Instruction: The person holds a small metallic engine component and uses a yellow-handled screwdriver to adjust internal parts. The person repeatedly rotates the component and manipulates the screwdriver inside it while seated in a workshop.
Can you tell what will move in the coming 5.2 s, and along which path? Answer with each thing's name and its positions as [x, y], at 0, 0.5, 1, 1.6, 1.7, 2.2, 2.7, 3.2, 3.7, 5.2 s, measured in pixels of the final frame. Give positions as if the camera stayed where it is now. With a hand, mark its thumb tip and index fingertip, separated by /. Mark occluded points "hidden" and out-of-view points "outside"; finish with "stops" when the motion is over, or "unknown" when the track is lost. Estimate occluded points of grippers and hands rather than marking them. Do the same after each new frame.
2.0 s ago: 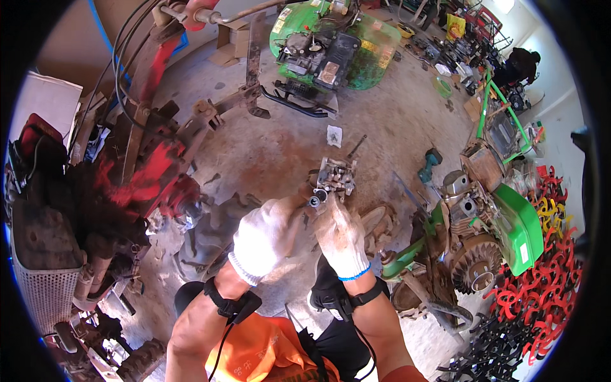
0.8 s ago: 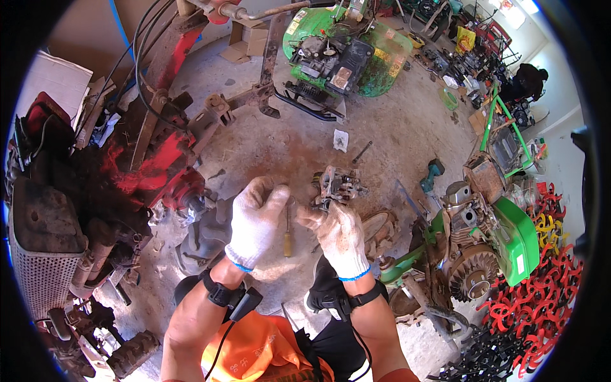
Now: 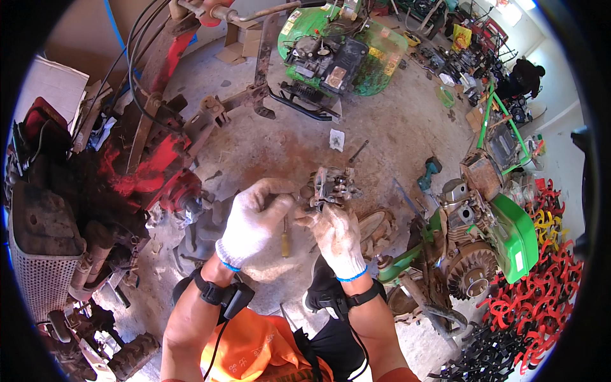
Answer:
small metal carburetor: [334, 187] [322, 188] [317, 189] [312, 189] [312, 190] [312, 190] [329, 185] [330, 183] stops
left hand: [288, 201]/[295, 192] [296, 206]/[298, 195] [294, 212]/[294, 195] [294, 212]/[291, 196] [294, 212]/[292, 197] [297, 210]/[295, 199] [301, 222]/[300, 202] [292, 207]/[296, 188] [268, 197]/[276, 172] [275, 195]/[279, 187]
right hand: [327, 205]/[321, 188] [309, 207]/[329, 179] [308, 209]/[324, 179] [298, 218]/[324, 176] [297, 221]/[324, 175] [300, 220]/[323, 178] [312, 209]/[328, 183] [320, 202]/[321, 185] stops

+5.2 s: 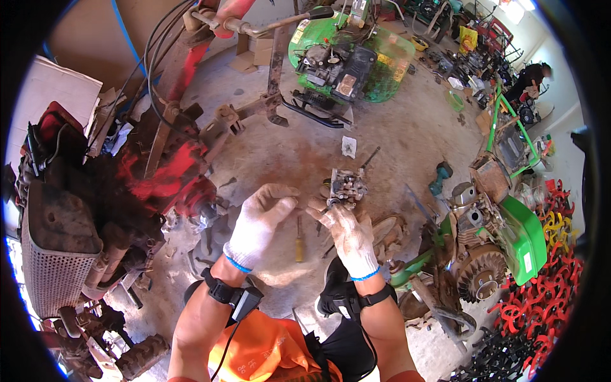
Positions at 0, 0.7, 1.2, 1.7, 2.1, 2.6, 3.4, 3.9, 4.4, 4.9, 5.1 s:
small metal carburetor: [347, 187] [333, 190] [328, 192] [321, 193] [322, 194] [320, 193] [323, 194] [328, 193] [330, 197] [355, 189] [367, 188]
left hand: [290, 200]/[294, 192] [310, 211]/[313, 200] [308, 210]/[307, 207] [306, 211]/[303, 211] [309, 213]/[305, 213] [309, 213]/[305, 213] [311, 213]/[302, 218] [309, 214]/[308, 215] [312, 218]/[313, 212] [306, 200]/[308, 196] [299, 220]/[298, 217]
right hand: [337, 205]/[333, 188] [320, 215]/[348, 181] [314, 220]/[345, 177] [310, 225]/[341, 175] [309, 226]/[341, 176] [310, 225]/[339, 179] [310, 227]/[336, 181] [315, 223]/[333, 186] [318, 224]/[337, 188] [342, 212]/[345, 188] [354, 203]/[354, 185]

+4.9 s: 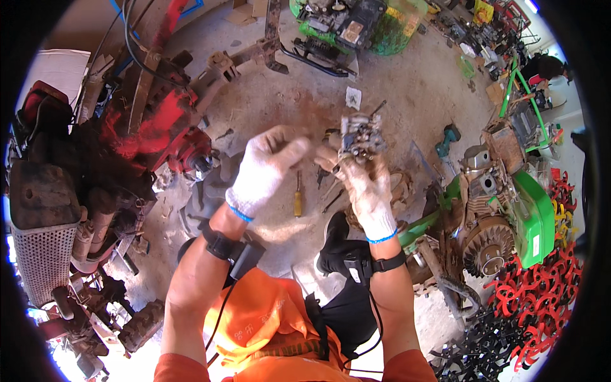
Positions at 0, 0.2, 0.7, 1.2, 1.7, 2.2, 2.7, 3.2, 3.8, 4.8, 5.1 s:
small metal carburetor: [361, 136] [375, 136] [385, 154] [390, 165] [374, 141] [374, 148] [384, 157] [374, 140] [359, 135] [354, 132] [354, 134]
left hand: [306, 146]/[308, 142] [298, 171]/[297, 167] [279, 215]/[277, 211] [280, 211]/[276, 209] [282, 207]/[280, 206] [274, 213]/[272, 210] [278, 213]/[274, 210] [296, 189]/[293, 183] [310, 154]/[311, 143] [325, 157]/[329, 145] [324, 157]/[324, 144]
right hand: [347, 161]/[349, 135] [360, 152]/[360, 133] [366, 173]/[370, 158] [371, 188]/[381, 171] [363, 154]/[365, 137] [364, 162]/[370, 144] [365, 175]/[368, 163] [360, 156]/[361, 136] [344, 157]/[348, 130] [332, 158]/[361, 121] [333, 159]/[366, 123]

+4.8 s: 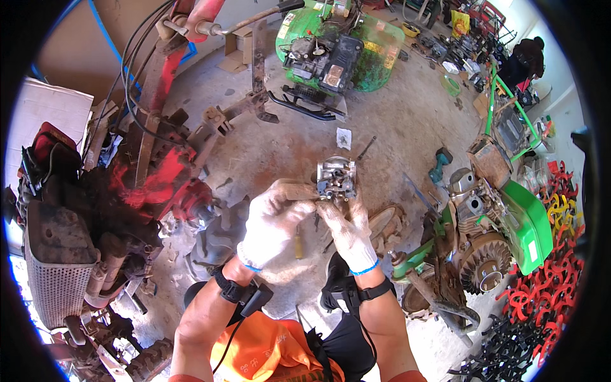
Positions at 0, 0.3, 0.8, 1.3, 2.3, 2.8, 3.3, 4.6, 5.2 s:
small metal carburetor: [336, 180] [336, 181] [335, 182] [328, 182] stops
right hand: [318, 205]/[344, 167] [319, 206]/[349, 167] [315, 205]/[353, 164] [314, 207]/[349, 165] [319, 208]/[333, 174] stops

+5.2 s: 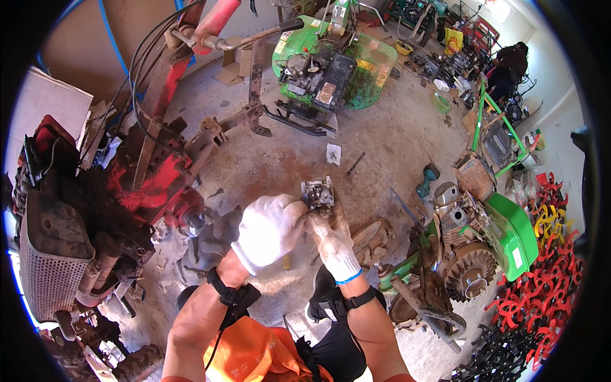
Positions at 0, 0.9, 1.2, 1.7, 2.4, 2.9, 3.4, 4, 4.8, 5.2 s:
small metal carburetor: [317, 195] [320, 198] [322, 199] [325, 195] [335, 194] [329, 195] [328, 199] [344, 205] [339, 206] [333, 202]
left hand: [303, 220]/[302, 210] [304, 220]/[297, 216] [309, 226]/[298, 220] [304, 221]/[296, 217] [302, 220]/[301, 211] [309, 228]/[316, 213] [309, 227]/[311, 216] [320, 235]/[313, 220] [308, 231]/[305, 220] [307, 227]/[308, 218]
right hand: [309, 215]/[325, 187] [309, 220]/[334, 183] [313, 222]/[316, 197] [324, 214]/[309, 196] [338, 210]/[319, 202] [331, 214]/[312, 200] [324, 221]/[317, 201] [330, 233]/[328, 201] [336, 223]/[332, 211] [320, 228]/[332, 203]

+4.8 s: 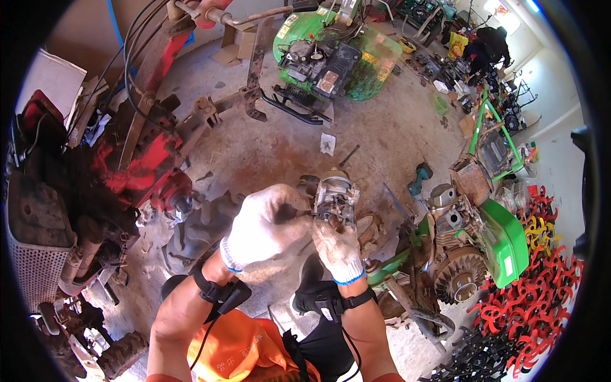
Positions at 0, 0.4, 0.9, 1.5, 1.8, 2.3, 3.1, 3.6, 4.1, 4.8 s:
small metal carburetor: [335, 199] [330, 194] [318, 190] [314, 189] [313, 189] [303, 208] [294, 210] [314, 200] [335, 204] [352, 187]
yellow-handled screwdriver: [285, 252] [285, 252] [285, 252] [285, 252] [285, 252] [285, 252] [285, 252] [285, 252] [285, 252] [306, 193]
left hand: [303, 224]/[301, 211] [302, 220]/[305, 210] [295, 217]/[299, 207] [293, 211]/[295, 205] [292, 210]/[294, 203] [286, 238]/[284, 231] [276, 236]/[285, 223] [276, 223]/[276, 216] [278, 264]/[274, 255] [268, 231]/[265, 223]
right hand: [330, 216]/[326, 203] [314, 220]/[327, 195] [306, 212]/[323, 184] [303, 211]/[319, 183] [302, 210]/[320, 182] [300, 222]/[295, 200] [297, 224]/[286, 217] [324, 211]/[300, 212] [349, 218]/[319, 216] [346, 204]/[338, 192]

